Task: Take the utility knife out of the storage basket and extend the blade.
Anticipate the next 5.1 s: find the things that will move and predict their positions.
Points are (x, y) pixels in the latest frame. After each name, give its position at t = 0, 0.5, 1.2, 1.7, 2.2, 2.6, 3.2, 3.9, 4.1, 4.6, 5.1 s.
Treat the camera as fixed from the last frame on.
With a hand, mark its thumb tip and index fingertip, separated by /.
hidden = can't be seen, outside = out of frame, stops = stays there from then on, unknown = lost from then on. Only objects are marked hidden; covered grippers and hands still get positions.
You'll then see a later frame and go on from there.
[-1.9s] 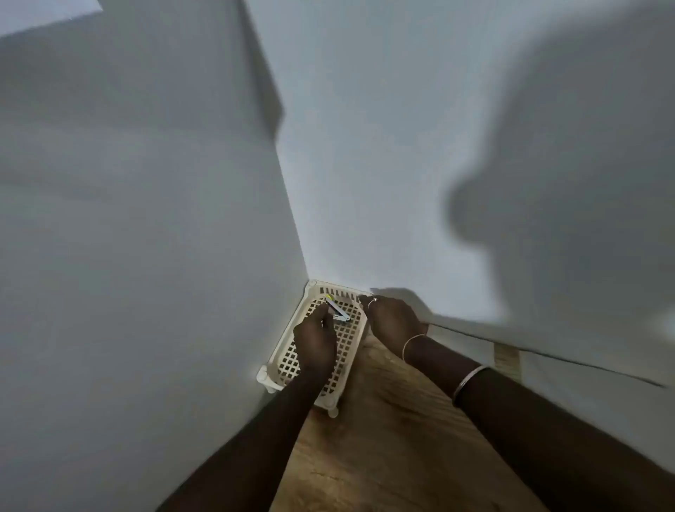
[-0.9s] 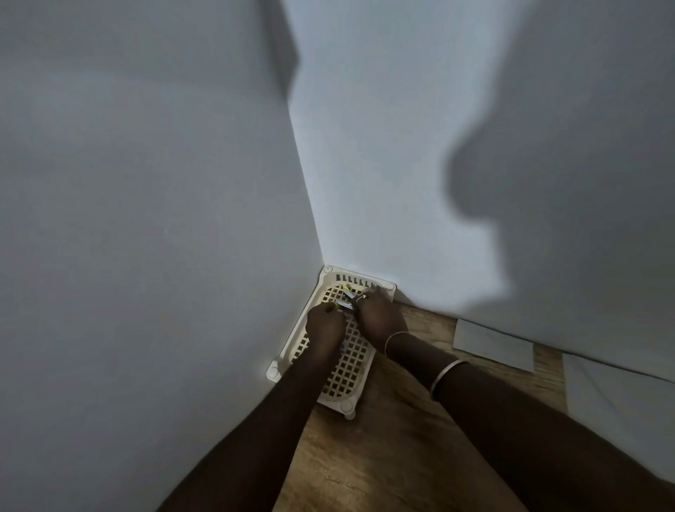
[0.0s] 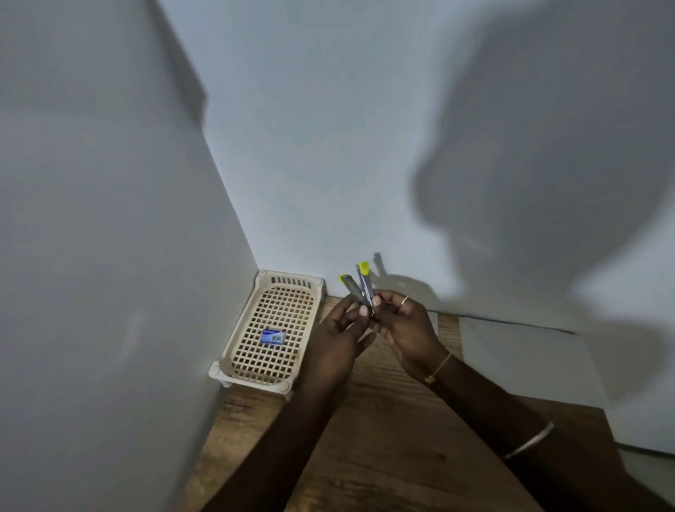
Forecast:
small metal stapler with yellow tips: (362, 289) (422, 331) (481, 332) (474, 324) (469, 320) (467, 337) (448, 349) (468, 358) (460, 345) (464, 335) (466, 395)
left hand: (367, 310)/(365, 294) (437, 347)/(432, 342) (443, 333)/(460, 324) (461, 322)/(476, 312) (462, 304)/(468, 295) (459, 320)/(465, 312) (438, 339)/(443, 328) (453, 354)/(457, 335) (445, 340)/(446, 327) (449, 329)/(448, 319) (447, 395)/(440, 383)
right hand: (373, 302)/(367, 298) (442, 338)/(433, 334) (507, 317)/(486, 314) (474, 287)/(458, 284) (450, 277)/(431, 269) (439, 278)/(417, 265) (423, 308)/(422, 306) (461, 317)/(458, 324) (464, 323)/(463, 322) (473, 357)/(475, 326) (502, 402)/(487, 388)

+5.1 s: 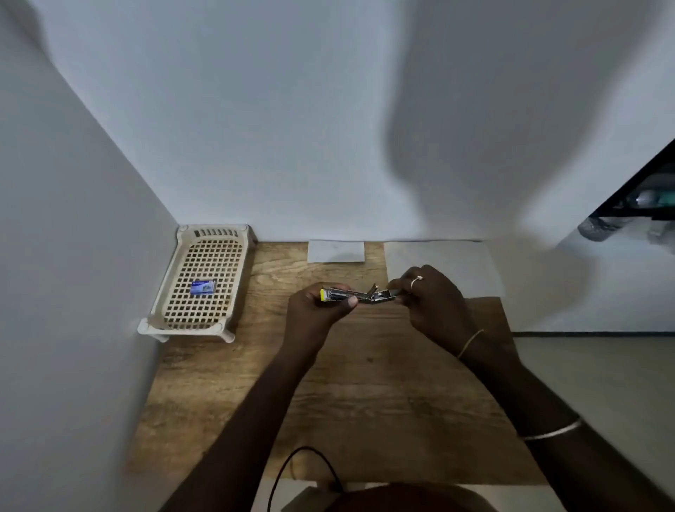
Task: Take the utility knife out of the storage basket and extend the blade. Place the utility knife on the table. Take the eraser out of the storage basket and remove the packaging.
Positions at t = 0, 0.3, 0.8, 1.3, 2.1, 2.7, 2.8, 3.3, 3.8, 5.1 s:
small metal stapler with yellow tips: (367, 297) (358, 327) (354, 337) (350, 337) (332, 332) stops
small blue staple box: (202, 287) (202, 287) (202, 287) (202, 287) (202, 287) (201, 285) (203, 283) (247, 284) (275, 285) (288, 285)
left hand: (355, 302)/(349, 293) (345, 336)/(339, 325) (339, 347)/(336, 336) (339, 354)/(332, 327) (183, 304)/(183, 286) (187, 300)/(182, 280) (195, 297)/(182, 280) (248, 298)/(235, 287) (270, 290)/(260, 283) (282, 288)/(277, 286)
right hand: (405, 301)/(391, 291) (391, 333)/(383, 323) (387, 352)/(379, 338) (383, 347)/(380, 333) (223, 300)/(223, 283) (215, 286)/(215, 260) (216, 288)/(218, 259) (257, 292)/(263, 268) (288, 296)/(293, 271) (314, 291)/(314, 290)

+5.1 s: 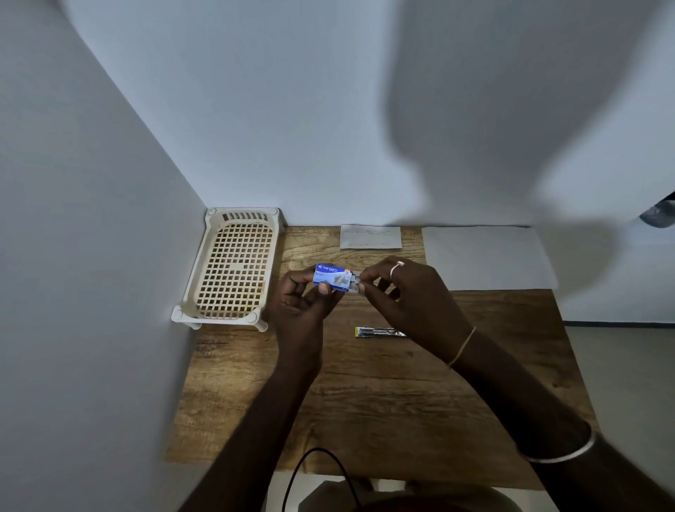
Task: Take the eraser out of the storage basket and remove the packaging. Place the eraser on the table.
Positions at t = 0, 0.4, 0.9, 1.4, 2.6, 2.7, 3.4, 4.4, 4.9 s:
small metal stapler with yellow tips: (386, 333) (386, 333) (386, 333) (386, 333) (386, 333) (386, 333) (386, 333) (368, 333) (365, 333)
small blue staple box: (334, 278) (334, 279) (331, 284) (329, 297) (321, 351) stops
left hand: (327, 281)/(321, 278) (327, 284)/(321, 279) (323, 286)/(319, 281) (325, 308)/(310, 287) (334, 341)/(330, 327) (341, 329)/(344, 316) (366, 306)/(368, 299) (324, 320)/(327, 308) (321, 320)/(322, 310)
right hand: (364, 285)/(364, 283) (359, 286)/(355, 282) (357, 290)/(355, 288) (367, 285)/(368, 291) (343, 324)/(348, 329) (345, 323)/(351, 328) (373, 307)/(369, 304) (376, 328)/(377, 326) (375, 327)/(378, 329)

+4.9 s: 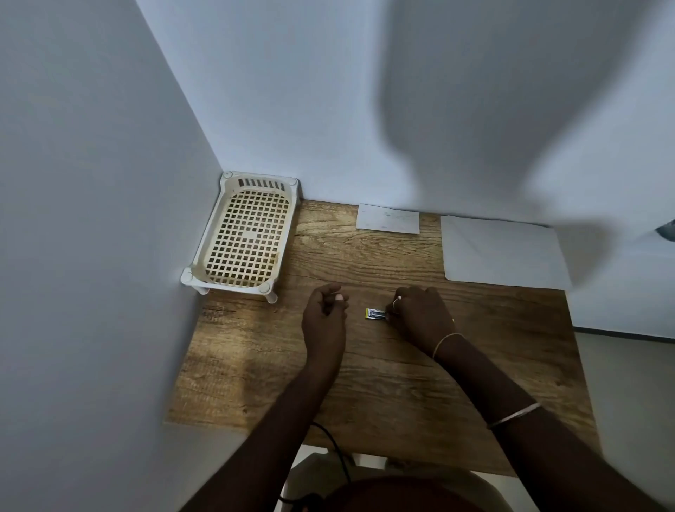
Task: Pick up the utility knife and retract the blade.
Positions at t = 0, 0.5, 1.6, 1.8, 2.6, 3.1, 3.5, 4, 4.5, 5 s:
small metal stapler with yellow tips: (381, 315) (385, 317) (398, 313) (403, 307) (422, 295) (418, 296) (413, 296) (422, 292) (422, 304) (432, 315)
left hand: (336, 298)/(338, 287) (348, 311)/(349, 297) (369, 327)/(366, 312) (371, 309)/(362, 296) (391, 295)/(400, 293) (388, 297)/(397, 296) (384, 297)/(393, 295) (379, 293)/(382, 288) (396, 306)/(401, 298) (407, 303)/(417, 302)
right hand: (387, 310)/(389, 312) (392, 315)/(394, 307) (401, 319)/(402, 315) (409, 312)/(407, 307) (437, 297)/(417, 283) (433, 296)/(412, 284) (430, 296)/(410, 287) (440, 292)/(431, 269) (415, 312)/(405, 296) (425, 330)/(422, 309)

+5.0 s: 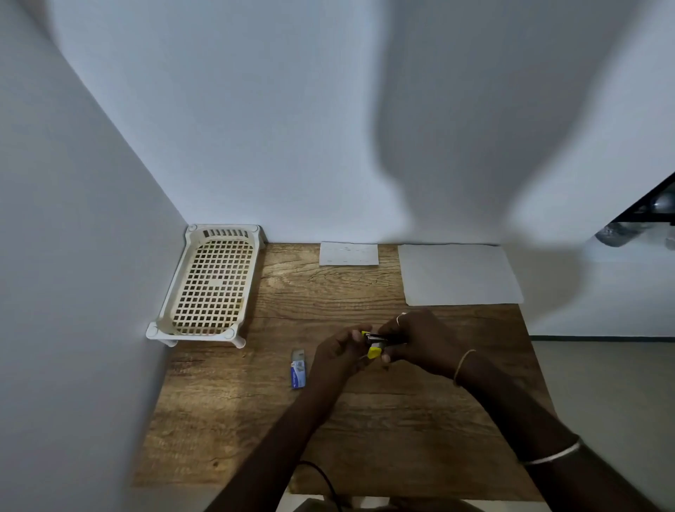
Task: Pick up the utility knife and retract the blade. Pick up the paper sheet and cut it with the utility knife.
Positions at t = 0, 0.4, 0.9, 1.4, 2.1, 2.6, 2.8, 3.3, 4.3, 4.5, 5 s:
small folded white paper: (349, 254) (349, 254) (349, 254) (349, 254) (349, 254) (349, 254) (349, 254) (349, 255) (347, 288) (350, 288) (355, 267)
left hand: (361, 334)/(372, 331) (377, 349)/(372, 329) (368, 349)/(369, 322) (363, 353)/(366, 327) (369, 362)/(361, 317) (354, 314)/(346, 284) (342, 295)/(332, 265) (342, 286)/(331, 263) (322, 297)/(313, 279) (326, 297)/(310, 285) (352, 277)/(355, 280)
right hand: (382, 358)/(378, 337) (378, 351)/(383, 336) (380, 346)/(376, 334) (380, 348)/(374, 339) (385, 351)/(375, 327) (372, 306)/(369, 277) (365, 291)/(365, 263) (356, 280)/(361, 261) (370, 291)/(382, 287) (376, 292)/(384, 286) (390, 274)/(397, 265)

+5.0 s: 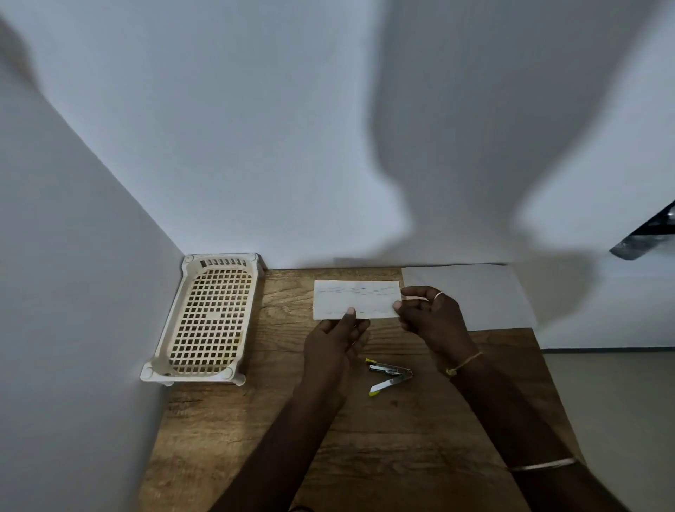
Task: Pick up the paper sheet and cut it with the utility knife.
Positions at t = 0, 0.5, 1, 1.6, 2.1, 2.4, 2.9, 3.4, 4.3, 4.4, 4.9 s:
small metal stapler with yellow tips: (389, 375) (386, 377) (381, 370) (370, 333) (364, 331) (365, 328) (366, 326) (369, 321) (374, 329) (376, 334) (389, 357)
small folded white paper: (358, 300) (341, 294) (333, 297) (319, 290) (317, 296) (318, 298) (317, 301) (319, 303) (315, 308) (315, 309) (320, 321)
left hand: (354, 312)/(358, 314) (345, 309)/(347, 310) (336, 311)/(337, 309) (319, 308)/(322, 307) (319, 312)/(321, 320) (322, 313)/(323, 317) (325, 315)/(325, 311) (361, 316)/(357, 312) (343, 310)/(331, 300) (343, 311)/(331, 302) (347, 324)/(333, 319)
right hand: (395, 306)/(401, 296) (386, 393)/(385, 349) (381, 377)/(377, 362) (369, 332)/(359, 326) (363, 323)/(351, 320) (363, 320)/(353, 318) (362, 320)/(356, 319) (361, 327)/(358, 329) (361, 338)/(377, 334) (365, 342)/(379, 337) (388, 363)/(387, 357)

